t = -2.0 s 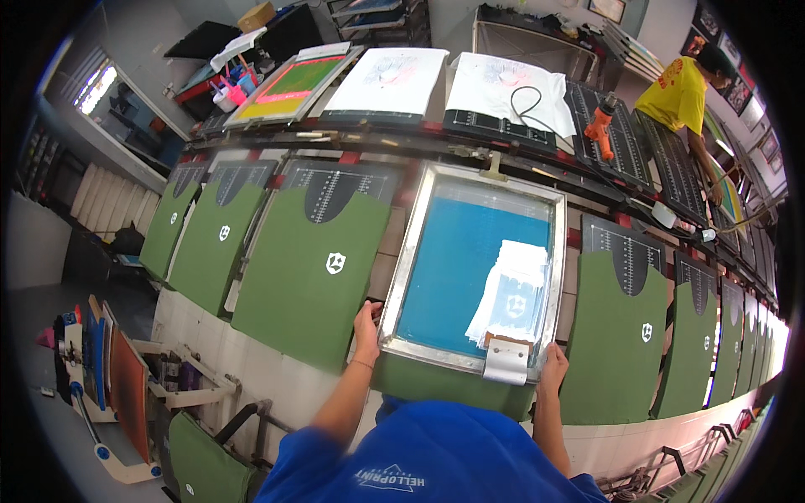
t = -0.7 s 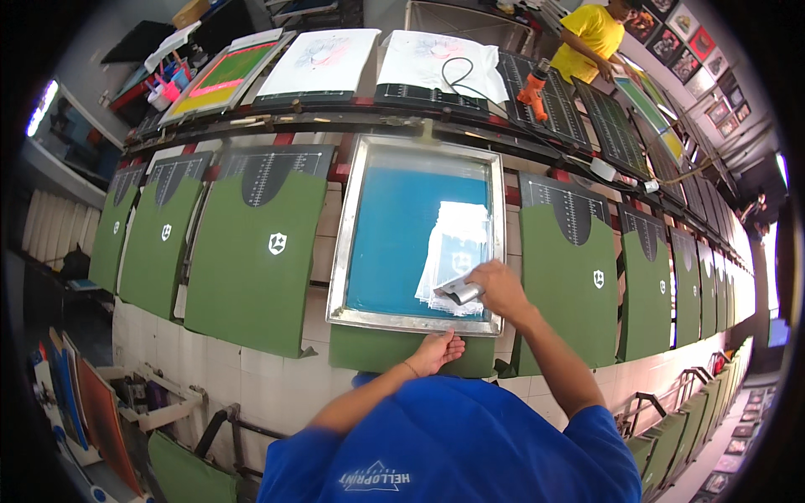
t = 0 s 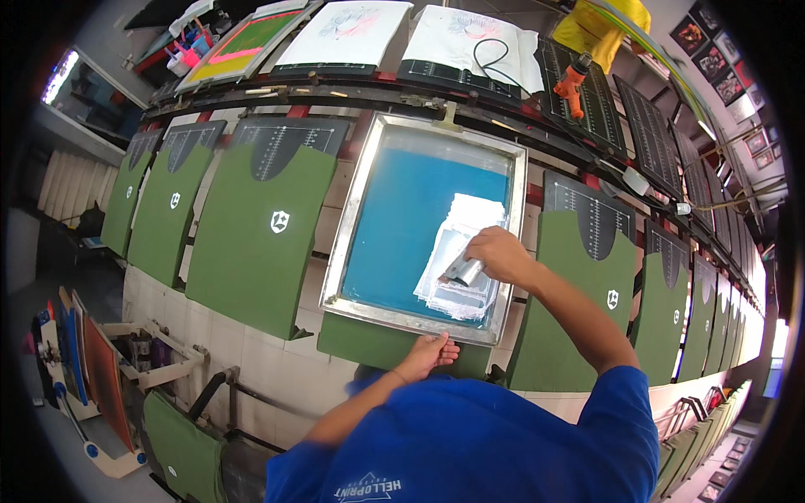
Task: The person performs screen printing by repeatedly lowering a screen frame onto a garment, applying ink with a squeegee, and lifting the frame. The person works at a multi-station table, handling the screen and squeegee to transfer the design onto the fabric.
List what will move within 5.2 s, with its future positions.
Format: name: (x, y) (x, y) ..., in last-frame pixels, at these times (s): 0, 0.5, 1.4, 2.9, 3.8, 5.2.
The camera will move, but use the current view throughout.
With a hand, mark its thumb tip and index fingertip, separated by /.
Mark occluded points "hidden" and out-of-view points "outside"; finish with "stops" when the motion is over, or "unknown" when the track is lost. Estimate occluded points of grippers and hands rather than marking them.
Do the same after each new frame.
aluminum screen printing frame with blue mesh: (430, 228) (432, 228) (435, 230) (435, 230) (435, 223) (604, 282)
metal-handled squeegee: (464, 268) (474, 224) (464, 282) (455, 308) (439, 306) (589, 347)
left hand: (446, 331)/(453, 345) (448, 329)/(454, 342) (453, 293)/(463, 283) (448, 325)/(460, 310) (328, 256)/(326, 261) (503, 311)/(499, 311)
right hand: (485, 259)/(474, 255) (490, 235)/(488, 226) (478, 293)/(474, 281) (471, 325)/(468, 309) (493, 296)/(494, 291) (623, 333)/(616, 330)

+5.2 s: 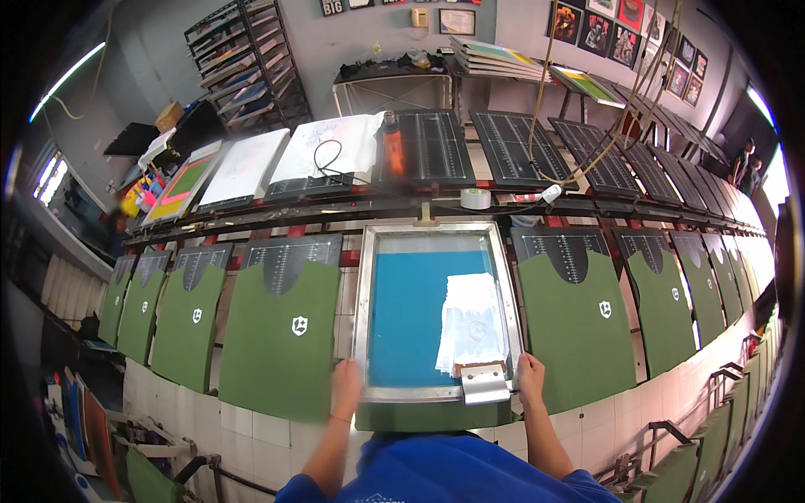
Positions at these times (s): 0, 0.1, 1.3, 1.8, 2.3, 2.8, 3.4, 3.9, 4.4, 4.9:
metal-handled squeegee: (483, 382) (481, 378) (485, 380) (495, 370) (481, 379) (476, 380) (471, 378) (467, 381) (467, 381) (474, 376)
left hand: (348, 361)/(354, 363) (346, 357)/(352, 359) (345, 357)/(346, 358) (348, 356)/(348, 357) (347, 353)/(352, 356) (348, 357)/(349, 357) (345, 354)/(347, 354) (405, 404)/(409, 405) (445, 419)/(448, 419) (465, 397)/(470, 396)
right hand: (522, 355)/(517, 355) (519, 351)/(514, 350) (526, 350)/(520, 350) (533, 341)/(525, 344) (521, 351)/(518, 349) (516, 352)/(514, 350) (511, 350)/(508, 349) (508, 354)/(506, 351) (509, 353)/(508, 350) (480, 394)/(477, 370)

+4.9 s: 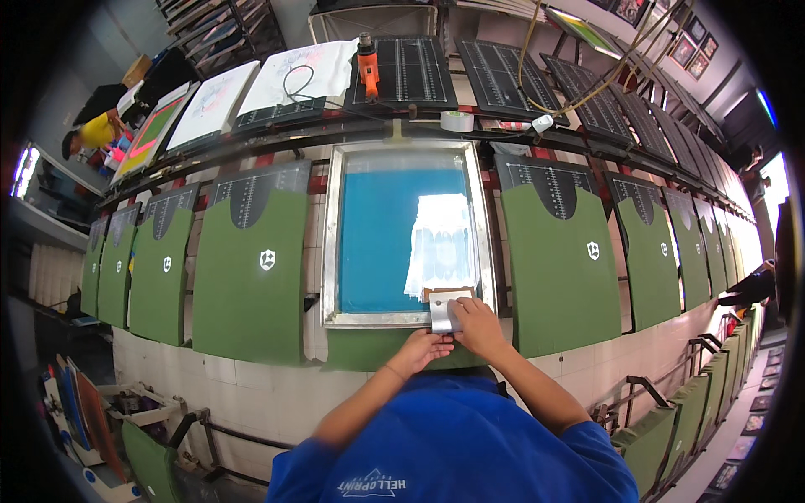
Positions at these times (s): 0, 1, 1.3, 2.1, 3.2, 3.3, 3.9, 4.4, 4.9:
aluminum screen printing frame with blue mesh: (405, 234) (402, 234) (405, 232) (405, 232) (405, 232) (405, 232) (406, 231) (464, 264) (570, 246)
metal-handled squeegee: (450, 311) (440, 287) (443, 302) (441, 308) (445, 305) (445, 303) (444, 299) (511, 342) (587, 308)
left hand: (441, 334)/(447, 333) (444, 333)/(441, 345) (435, 317)/(432, 305) (438, 322)/(443, 306) (435, 330)/(433, 308) (406, 314)/(398, 297) (318, 284)/(322, 287) (364, 334)/(366, 331) (490, 297)/(484, 293)
right hand: (456, 331)/(453, 305) (459, 291)/(452, 283) (456, 310)/(449, 296) (454, 314)/(449, 305) (452, 330)/(450, 306) (460, 317)/(463, 296) (490, 278)/(490, 273) (556, 315)/(550, 312) (622, 290)/(615, 288)

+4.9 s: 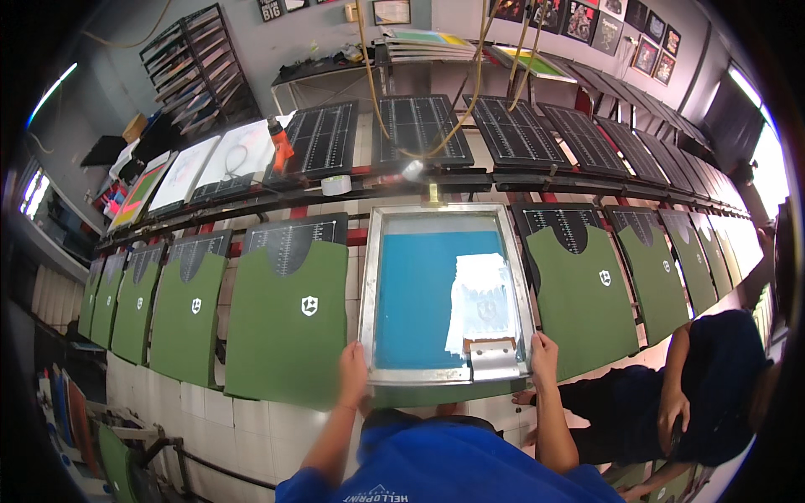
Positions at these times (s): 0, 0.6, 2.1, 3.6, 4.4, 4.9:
aluminum screen printing frame with blue mesh: (443, 293) (448, 275) (446, 276) (445, 277) (446, 280) (462, 286)
metal-handled squeegee: (492, 358) (496, 334) (491, 351) (492, 351) (490, 348) (511, 357)
left hand: (357, 345)/(359, 342) (365, 330)/(366, 328) (365, 345)/(366, 345) (364, 346)/(361, 341) (364, 339)/(365, 340) (380, 345)/(382, 345)
right hand: (535, 336)/(530, 334) (533, 310)/(530, 308) (529, 326)/(525, 324) (529, 325)/(526, 323) (527, 322)/(524, 320) (551, 328)/(545, 329)

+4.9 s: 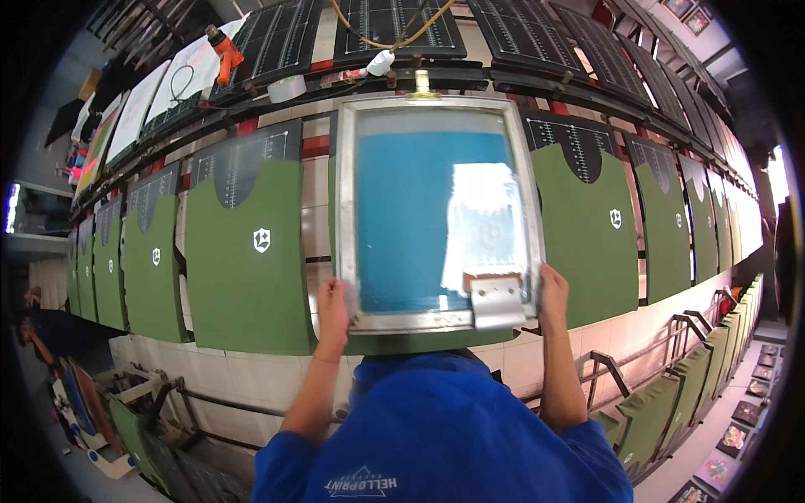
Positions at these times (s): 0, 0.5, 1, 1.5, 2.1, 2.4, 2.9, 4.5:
aluminum screen printing frame with blue mesh: (439, 211) (587, 309) (540, 266) (437, 231) (421, 205) (418, 202) stops
metal-handled squeegee: (496, 301) (580, 422) (555, 385) (513, 326) (482, 293) (480, 290) (477, 291) (465, 284)
left hand: (341, 282)/(345, 280) (502, 342)/(494, 326) (443, 321)/(434, 307) (361, 316)/(356, 310) (331, 278)/(330, 274) (329, 273)/(327, 269) (323, 273)/(324, 268) (319, 274)/(314, 266)
right hand: (546, 268)/(539, 266) (620, 416)/(612, 408) (602, 375)/(593, 372) (559, 290)/(550, 292) (531, 258)/(523, 260) (528, 255)/(520, 256) (527, 255)/(522, 253) (508, 247)/(502, 248)

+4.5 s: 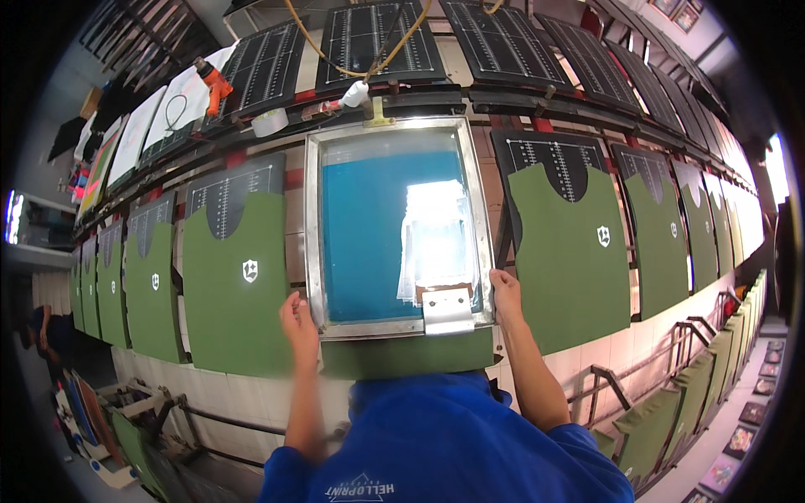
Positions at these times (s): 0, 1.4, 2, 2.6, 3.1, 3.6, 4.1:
metal-handled squeegee: (447, 309) (444, 262) (438, 264) (442, 224) (445, 307) (443, 218) (446, 296)
left hand: (301, 303)/(297, 295) (439, 323)/(447, 332) (440, 326)/(444, 341) (431, 241)/(438, 229) (437, 327)/(441, 311) (431, 233)/(440, 219) (438, 327)/(443, 309)
right hand: (489, 270)/(484, 272) (458, 274)/(454, 264) (451, 278)/(447, 266) (453, 233)/(447, 230) (454, 319)/(447, 309) (453, 224)/(448, 220) (454, 324)/(446, 303)

